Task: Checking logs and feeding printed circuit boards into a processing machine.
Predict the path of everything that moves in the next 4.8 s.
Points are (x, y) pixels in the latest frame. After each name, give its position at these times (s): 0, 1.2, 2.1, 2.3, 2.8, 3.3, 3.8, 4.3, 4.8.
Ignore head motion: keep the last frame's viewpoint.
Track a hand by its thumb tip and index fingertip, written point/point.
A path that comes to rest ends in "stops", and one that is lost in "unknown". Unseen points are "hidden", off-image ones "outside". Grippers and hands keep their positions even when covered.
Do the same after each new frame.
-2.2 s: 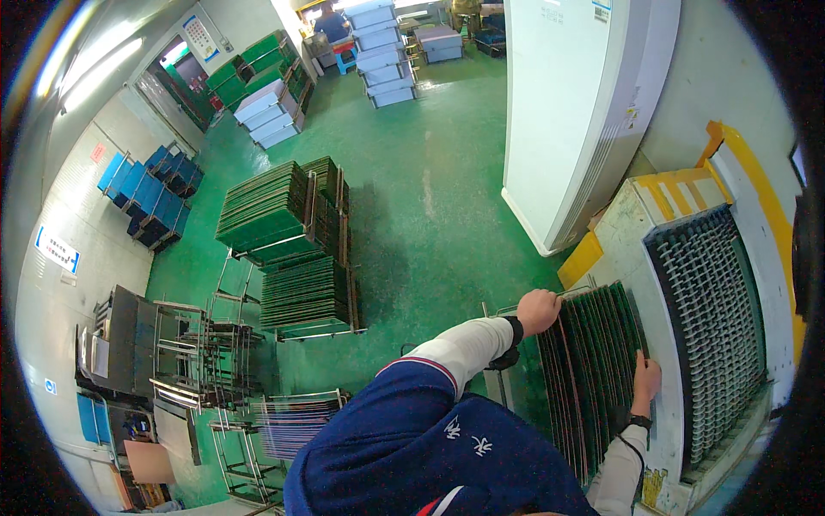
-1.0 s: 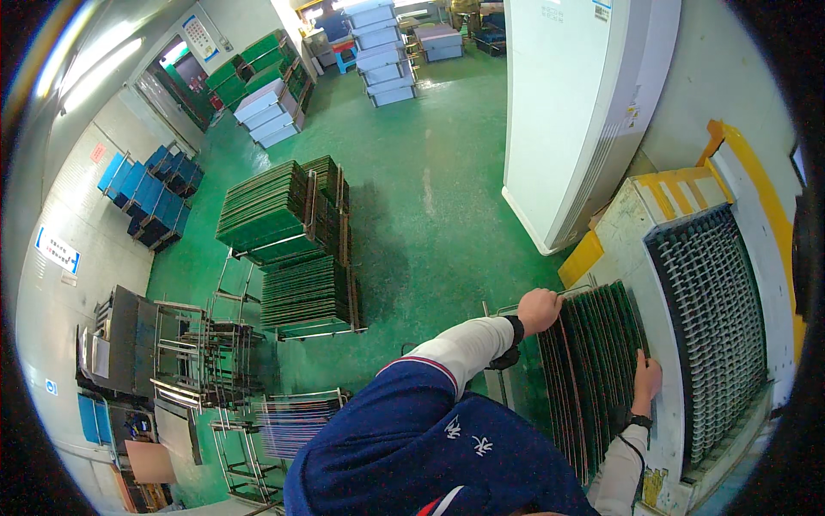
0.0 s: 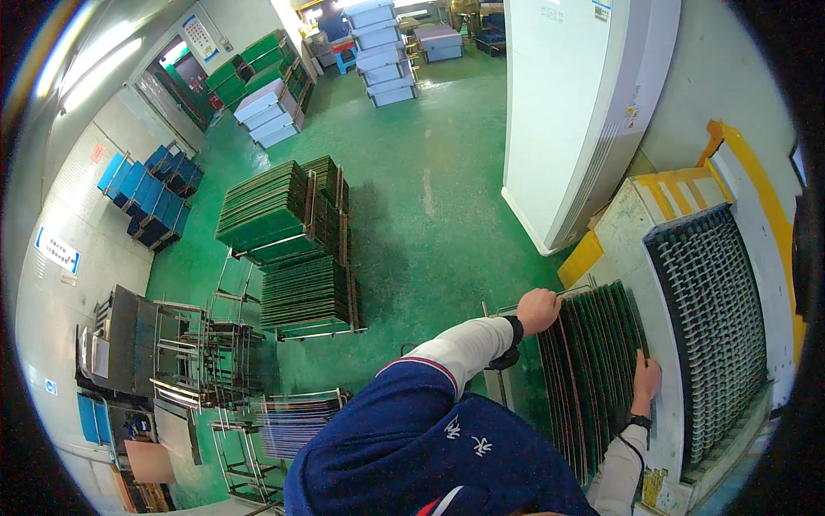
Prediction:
green printed circuit board: hidden hidden hidden hidden hidden hidden hidden (633, 353) (675, 352)
right hand: (642, 352)/(645, 367) (641, 352)/(646, 366) (641, 352)/(647, 364) (640, 352)/(647, 363) (640, 353)/(647, 364) (641, 353)/(647, 365) (641, 352)/(646, 365) (640, 357)/(644, 368) (687, 362)/(692, 369)

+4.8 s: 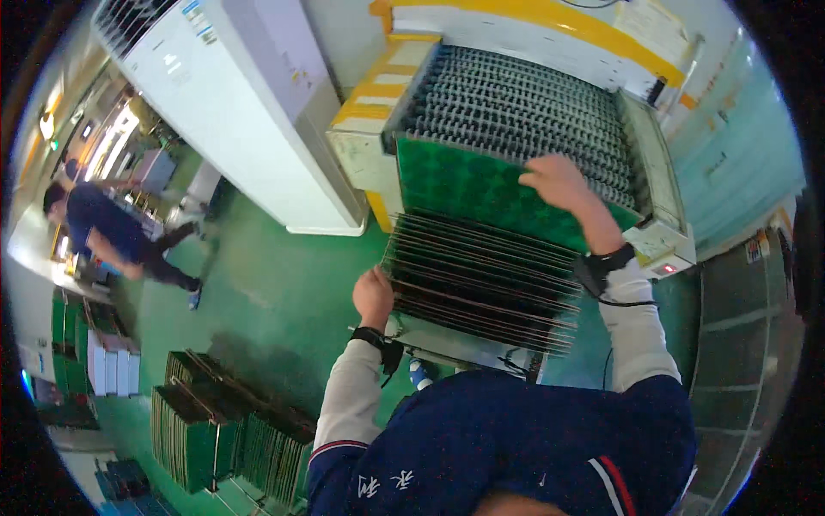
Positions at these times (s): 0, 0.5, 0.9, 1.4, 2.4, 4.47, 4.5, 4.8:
green printed circuit board: (503, 193) (549, 115) (554, 121) (532, 100) (531, 83) stops
green printed circuit board: hidden hidden hidden hidden (479, 231) (522, 164) stops
right hand: (523, 185)/(535, 182) (621, 149)/(615, 142) (565, 145)/(560, 145) (539, 115)/(530, 122) (491, 229)/(498, 231) (532, 217)/(523, 222) stops

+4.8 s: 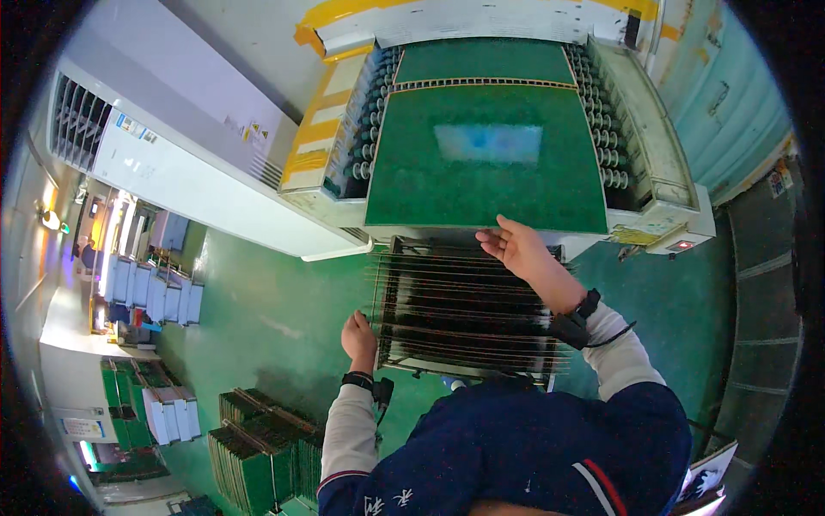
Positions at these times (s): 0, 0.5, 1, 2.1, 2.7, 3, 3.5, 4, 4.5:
green printed circuit board: (487, 154) (484, 149) (480, 147) (475, 116) stops
left hand: (358, 312)/(362, 322) (356, 313)/(360, 323) (359, 312)/(361, 322) (362, 310)/(366, 319) (365, 305)/(369, 315) (367, 307)/(372, 317) (376, 304)/(380, 315) (377, 305)/(380, 313) (381, 299)/(381, 305)
right hand: (501, 216)/(496, 222) (501, 209)/(489, 218) (500, 203)/(485, 214) (465, 255)/(481, 253) (477, 247)/(493, 246) (476, 248)/(492, 245) (493, 239)/(508, 236) (496, 235)/(512, 232) (500, 235)/(515, 231)

